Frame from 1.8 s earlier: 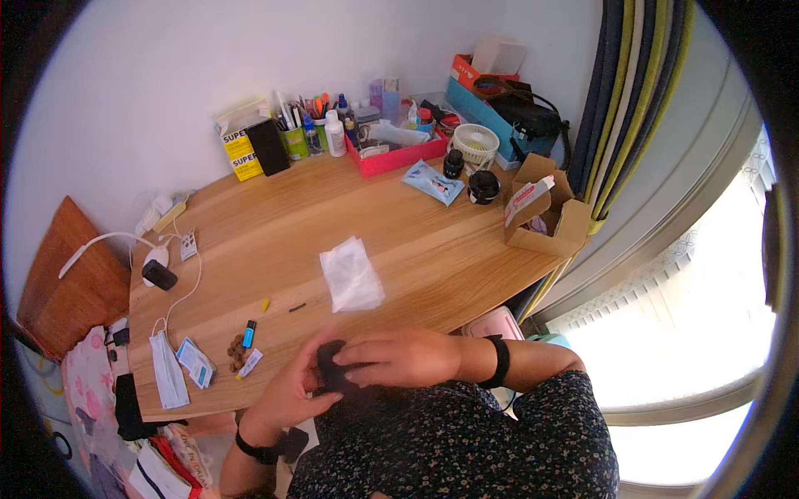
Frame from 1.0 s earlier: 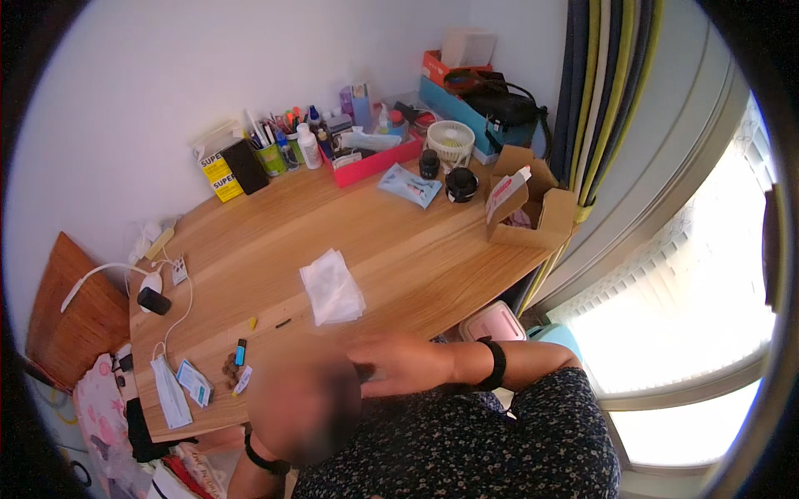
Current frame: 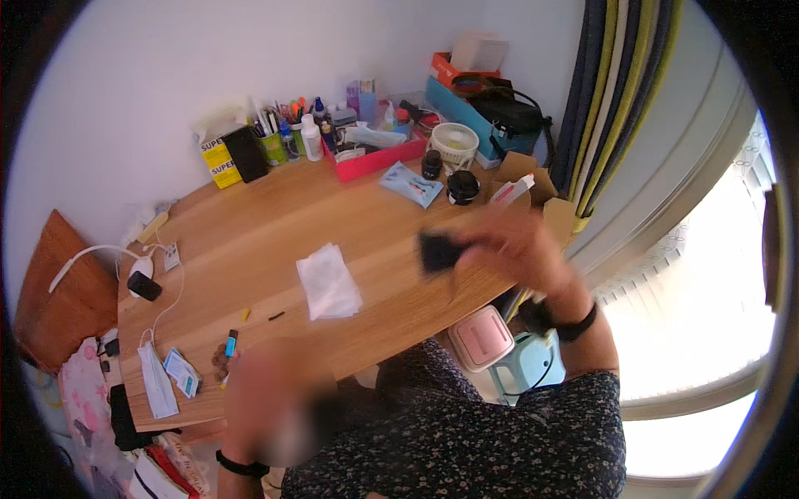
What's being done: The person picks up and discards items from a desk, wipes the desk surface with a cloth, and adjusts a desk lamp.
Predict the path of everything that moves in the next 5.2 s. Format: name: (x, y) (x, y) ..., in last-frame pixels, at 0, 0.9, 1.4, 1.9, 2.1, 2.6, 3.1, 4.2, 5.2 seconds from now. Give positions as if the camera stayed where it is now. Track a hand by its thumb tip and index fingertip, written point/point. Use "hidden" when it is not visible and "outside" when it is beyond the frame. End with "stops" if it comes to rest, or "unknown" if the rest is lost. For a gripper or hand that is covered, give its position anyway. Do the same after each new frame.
small black case: (438, 252) (523, 144) hidden hidden hidden hidden hidden hidden hidden
black bag with strap: (509, 114) (509, 114) (507, 98) (508, 102) (500, 105) (492, 118) stops
left hand: (303, 397)/(303, 374) (287, 401)/(264, 361) (286, 397)/(265, 363) (286, 399)/(267, 363) (289, 402)/(266, 366) (288, 409)/(270, 368) (292, 402)/(272, 359) (300, 402)/(285, 370) (172, 391)/(138, 376)
right hand: (469, 256)/(464, 234) (523, 143)/(522, 140) (517, 114)/(517, 114) (516, 125)/(519, 126) (515, 137)/(514, 140) (522, 145)/(514, 134) (525, 151)/(515, 129) (388, 232)/(375, 228) (243, 330)/(238, 328)

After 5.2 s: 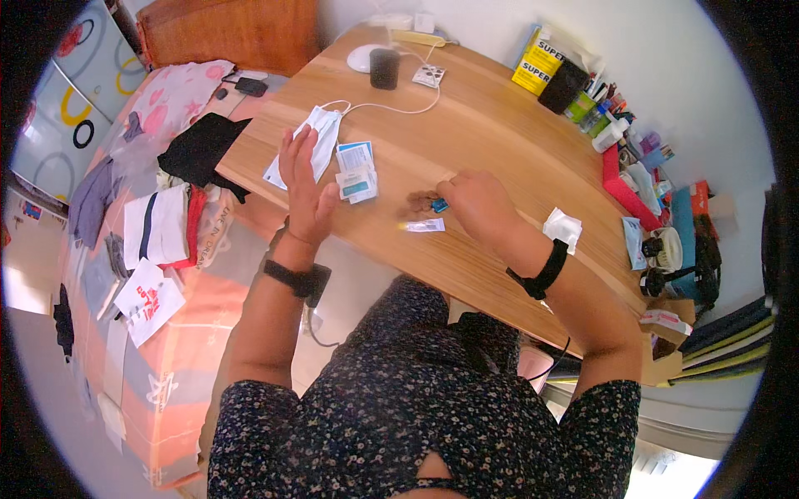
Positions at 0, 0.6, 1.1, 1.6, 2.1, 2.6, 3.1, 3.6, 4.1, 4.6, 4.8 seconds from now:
blue and black USB stick: (439, 205) (442, 196) (518, 242) (593, 296) (601, 370) (581, 355) (566, 344) (561, 374) hidden hidden hidden
small white tube with yellow cap: (422, 226) (422, 226) (416, 235) (583, 313) (592, 375) (572, 363) (557, 354) (559, 381) hidden hidden hidden
wooden desk drawer: hidden hidden hidden hidden (569, 345) (546, 332) (554, 339) (576, 369) (620, 381) stops
left hand: (337, 181)/(313, 132) (333, 175)/(310, 135) (334, 170)/(313, 132) (330, 161)/(309, 134) (310, 151)/(296, 123) (298, 149)/(288, 123) (304, 146)/(297, 124) (299, 150)/(288, 125) (302, 152)/(291, 127) (310, 160)/(301, 132) (311, 162)/(301, 134)
right hand: (457, 203)/(454, 197) (453, 205)/(449, 191) (426, 235)/(428, 226) (585, 311)/(564, 299) (598, 368)/(595, 362) (560, 333)/(562, 334) (553, 345)/(556, 341) (564, 379)/(557, 381) (575, 353)/(579, 338) (571, 357)/(570, 348) (569, 360)/(565, 350)

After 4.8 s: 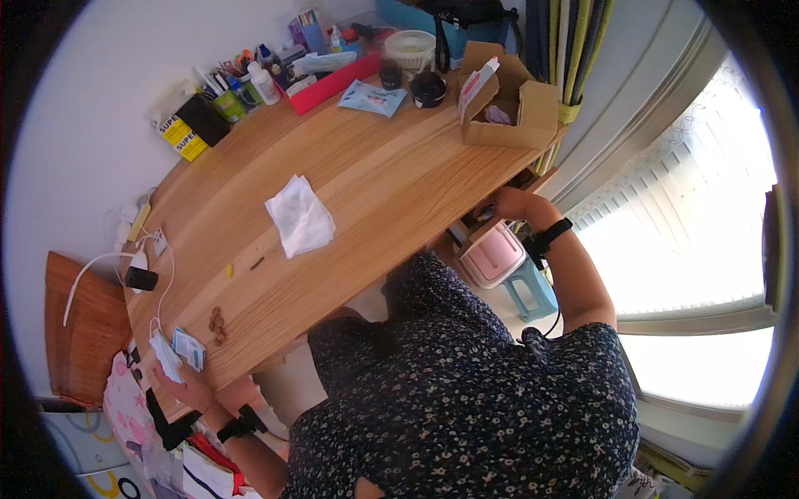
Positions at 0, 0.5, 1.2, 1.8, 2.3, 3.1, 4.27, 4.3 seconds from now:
blue and black USB stick: hidden (489, 231) (447, 236) (434, 225) (436, 212) (419, 219) stops
small white tube with yellow cap: hidden (480, 239) (431, 257) (418, 233) (420, 215) (433, 231) stops
right hand: (490, 216)/(477, 214) (484, 242)/(474, 233) (443, 261)/(419, 245) (427, 244)/(415, 238) (430, 197)/(403, 206) (431, 217)/(393, 221) (433, 183)/(399, 226) (432, 183)/(399, 226)

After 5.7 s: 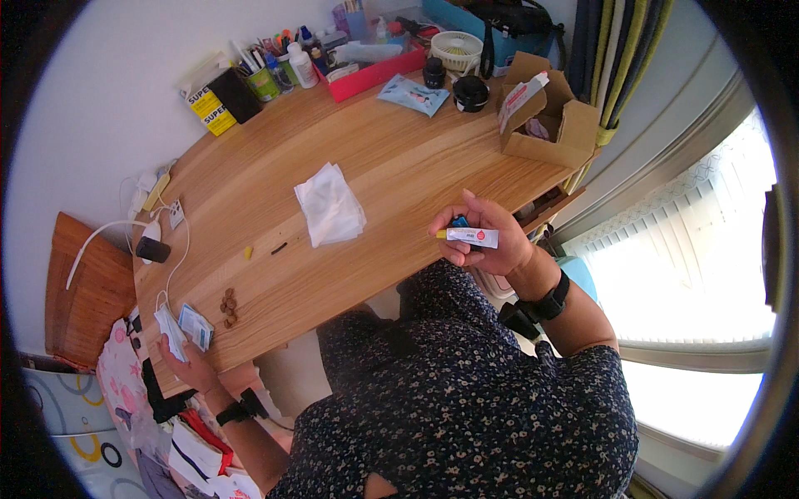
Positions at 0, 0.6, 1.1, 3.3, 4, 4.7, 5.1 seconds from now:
blue and black USB stick: (459, 223) (459, 224) (470, 241) (453, 194) (472, 195) hidden hidden
small white tube with yellow cap: (469, 236) (468, 237) (463, 231) (438, 192) (458, 194) hidden hidden
right hand: (472, 187)/(433, 230) (470, 187)/(431, 230) (466, 210)/(432, 216) (464, 209)/(444, 160) (476, 208)/(464, 178) (510, 217)/(501, 207) (499, 211)/(493, 191)

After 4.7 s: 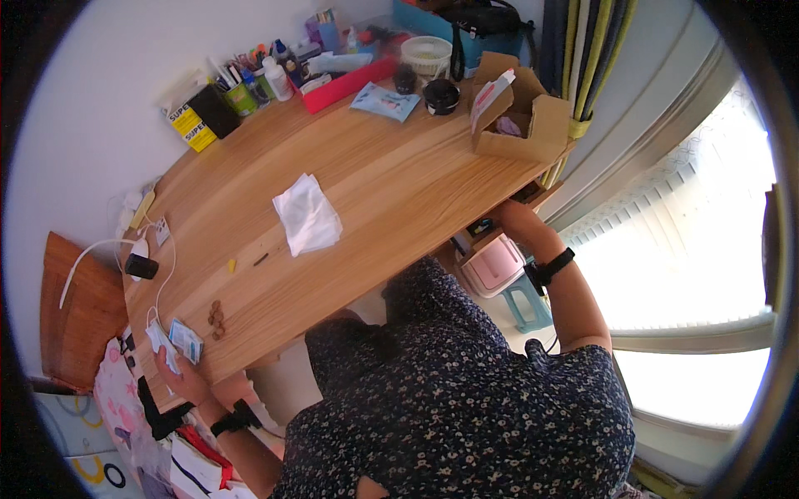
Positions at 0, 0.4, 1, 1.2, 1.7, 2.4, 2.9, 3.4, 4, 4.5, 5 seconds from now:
small yellow cap: (232, 266) (232, 266) (232, 266) (232, 266) (232, 266) (232, 266) (232, 266) (232, 266) (232, 266) (243, 263) (221, 298)
right hand: (491, 216)/(482, 206) (480, 211)/(473, 192) (477, 214)/(468, 193) (478, 213)/(469, 193) (484, 212)/(474, 193) (501, 212)/(490, 194) (508, 209)/(497, 193) (503, 213)/(495, 200) (357, 268)/(355, 264) (246, 249)/(239, 251) (231, 296)/(227, 295)

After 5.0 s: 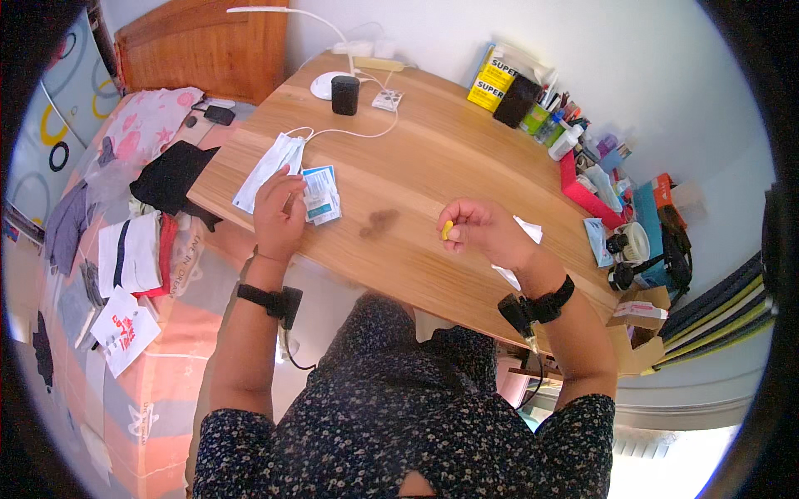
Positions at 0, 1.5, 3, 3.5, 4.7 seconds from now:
small yellow cap: (447, 230) (533, 241) (547, 395) hidden hidden
left hand: (296, 197)/(302, 186) (294, 193)/(299, 186) (270, 174)/(269, 164) (247, 164)/(242, 142) (247, 175)/(240, 144)
right hand: (448, 236)/(440, 229) (541, 232)/(535, 241) (546, 392)/(541, 391) (539, 386)/(531, 385) (534, 350)/(539, 349)

